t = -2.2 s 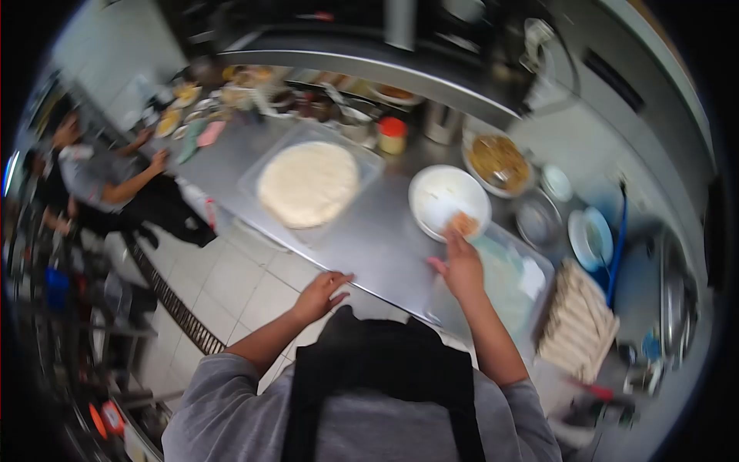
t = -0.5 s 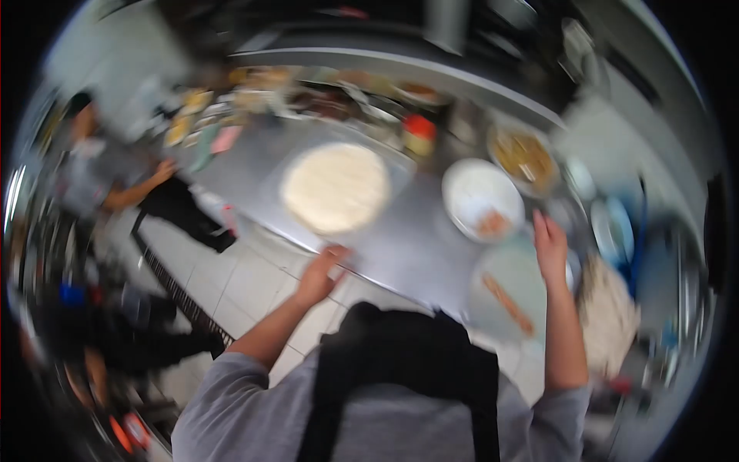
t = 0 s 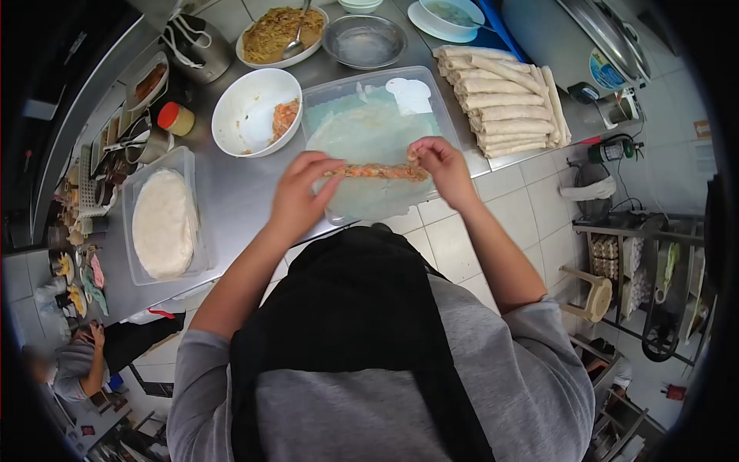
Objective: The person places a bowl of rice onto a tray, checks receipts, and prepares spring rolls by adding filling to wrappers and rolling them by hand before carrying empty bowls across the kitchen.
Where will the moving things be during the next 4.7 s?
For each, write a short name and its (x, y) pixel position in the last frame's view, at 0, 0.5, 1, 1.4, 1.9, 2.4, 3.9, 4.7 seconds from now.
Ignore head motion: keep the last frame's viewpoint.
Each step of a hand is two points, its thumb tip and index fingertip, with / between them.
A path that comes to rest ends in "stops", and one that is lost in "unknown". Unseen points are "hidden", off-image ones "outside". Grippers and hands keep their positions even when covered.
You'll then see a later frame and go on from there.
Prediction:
thin spring roll wrapper / spring roll: (372, 159) (372, 159) (372, 159) (372, 159) (372, 159) (372, 159) (367, 144) (371, 156)
left hand: (337, 180)/(342, 162) (408, 170)/(407, 164) (405, 182)/(407, 166) (383, 182)/(387, 167) (345, 178)/(348, 162) (331, 182)/(328, 164) (389, 174)/(392, 153) (390, 187)/(387, 168)
right hand: (420, 149)/(413, 147) (423, 173)/(422, 162) (416, 183)/(413, 163) (408, 183)/(402, 164) (406, 185)/(403, 165) (414, 184)/(412, 164) (391, 122)/(384, 121) (404, 184)/(399, 168)

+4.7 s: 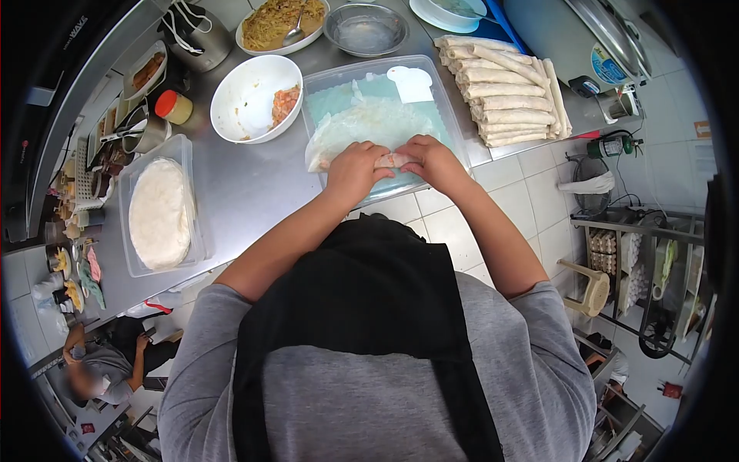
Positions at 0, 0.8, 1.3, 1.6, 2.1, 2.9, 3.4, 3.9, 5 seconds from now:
thin spring roll wrapper / spring roll: (372, 143) (372, 155) (372, 164) (373, 167) (376, 174) (377, 177) (375, 168) (373, 158) (374, 154)
left hand: (391, 174)/(388, 155) (365, 188)/(365, 169) (343, 197)/(345, 175) (342, 202)/(339, 181) (373, 202)/(368, 186) (362, 203)/(356, 190) (376, 214)/(380, 176) (368, 190)/(374, 160) (373, 164)/(372, 151)
right hand: (405, 171)/(400, 154) (388, 187)/(386, 169) (409, 188)/(411, 172) (411, 192)/(413, 175) (395, 196)/(396, 182) (405, 195)/(403, 181) (406, 194)/(394, 168) (401, 183)/(390, 161) (389, 161)/(387, 148)

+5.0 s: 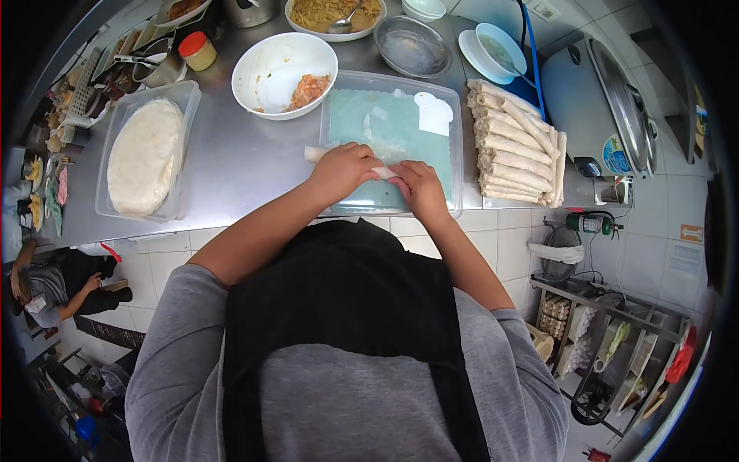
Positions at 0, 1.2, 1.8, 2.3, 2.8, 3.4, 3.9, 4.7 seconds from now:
thin spring roll wrapper / spring roll: (376, 169) (378, 151) (385, 127) (172, 233) (78, 335) (53, 352) (63, 384) (76, 359)
left hand: (376, 179)/(379, 166) (376, 168)/(387, 139) (365, 123)/(363, 119) (139, 366)/(154, 132) unknown
right hand: (391, 181)/(394, 168) (385, 172)/(392, 145) (378, 145)/(393, 144) (241, 286)/(247, 279) (131, 339)/(132, 318) (69, 399)/(51, 362) (78, 416)/(60, 394) (119, 364)/(106, 326)

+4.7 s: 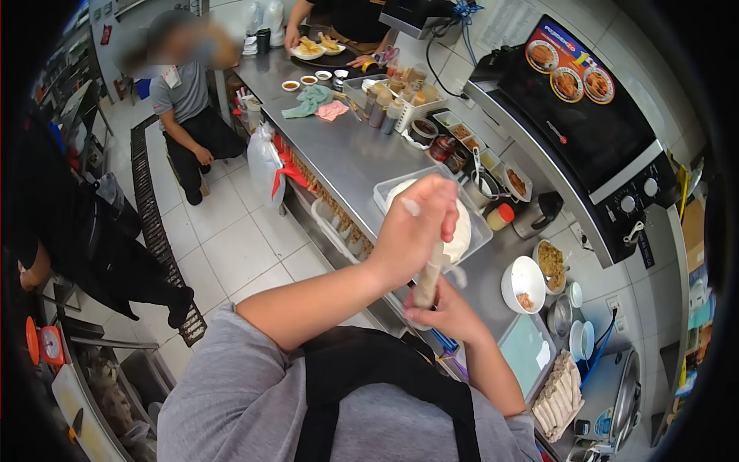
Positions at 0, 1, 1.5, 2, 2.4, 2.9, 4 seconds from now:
thin spring roll wrapper / spring roll: (428, 266) (431, 206) (422, 177) (414, 216) (418, 192) (437, 220) (470, 270)
left hand: (444, 183)/(451, 215) (456, 233)/(449, 219) (449, 155)/(446, 163) (460, 168)/(460, 187) (448, 190)/(427, 200) (459, 235)/(449, 225) (542, 238)/(519, 243)
right hand: (406, 314)/(408, 278) (416, 280)/(388, 241) (384, 240)/(387, 234) (419, 237)/(389, 253) (439, 256)/(450, 211) (454, 242)/(448, 234) (543, 245)/(506, 205)

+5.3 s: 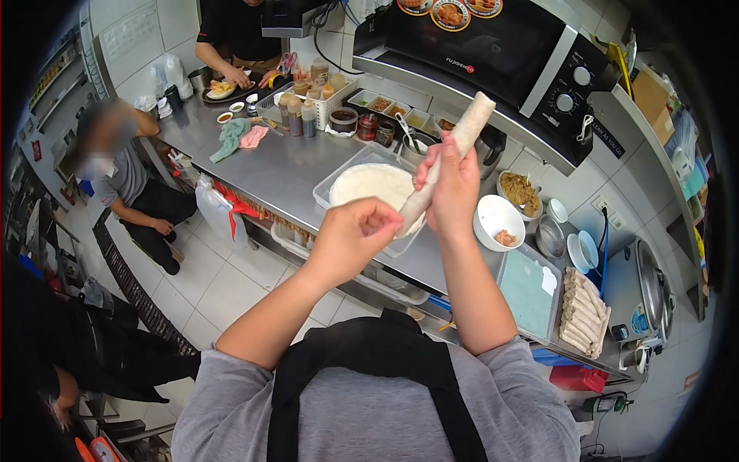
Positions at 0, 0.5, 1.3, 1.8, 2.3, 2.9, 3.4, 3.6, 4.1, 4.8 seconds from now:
thin spring roll wrapper / spring roll: (445, 165) (445, 193) (510, 219) (551, 231) (580, 245) (593, 257) (583, 310) stops
left hand: (395, 227)/(394, 223) (383, 183)/(406, 195) (519, 200)/(511, 193) (557, 210)/(553, 208) (593, 221)/(580, 224) (605, 241)/(597, 245) (579, 316)/(575, 305) (576, 310)/(572, 304) (497, 264)/(494, 255) (564, 298)/(561, 296)
right hand: (448, 139)/(440, 135) (457, 173)/(444, 162) (538, 238)/(544, 236) (589, 249)/(573, 235) (585, 285)/(588, 257) (591, 302)/(594, 277) (601, 305)/(596, 298) (611, 309)/(606, 305) (596, 309)/(598, 303) (582, 310)/(585, 300)

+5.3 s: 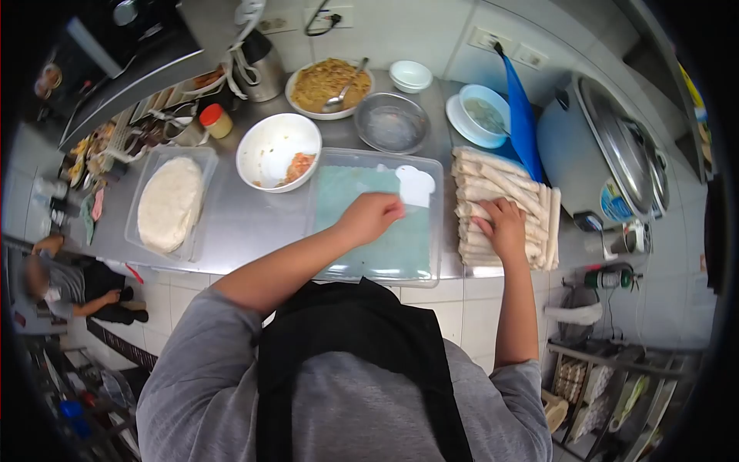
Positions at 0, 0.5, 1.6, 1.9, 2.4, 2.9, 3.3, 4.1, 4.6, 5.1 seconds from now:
thin round spring roll wrapper: (170, 204) (170, 204) (170, 204) (171, 205) (173, 199) (160, 190) (146, 158) (350, 225) (390, 234) (371, 231)
left hand: (402, 216)/(396, 215) (187, 187)/(182, 176) (120, 232)/(120, 226) (158, 232)/(158, 227) (154, 213)/(154, 208) (138, 202)/(138, 193) (93, 174)/(93, 163) (335, 164)/(332, 157) (361, 234)/(365, 212) (362, 256)/(365, 224)
right hand: (475, 220)/(481, 203) (315, 213)/(304, 196) (179, 215)/(176, 212) (175, 212)/(176, 210) (167, 219)/(168, 214) (144, 180)/(148, 176) (131, 123)/(135, 120) (410, 251)/(408, 248) (446, 258)/(454, 239) (393, 205)/(396, 189)

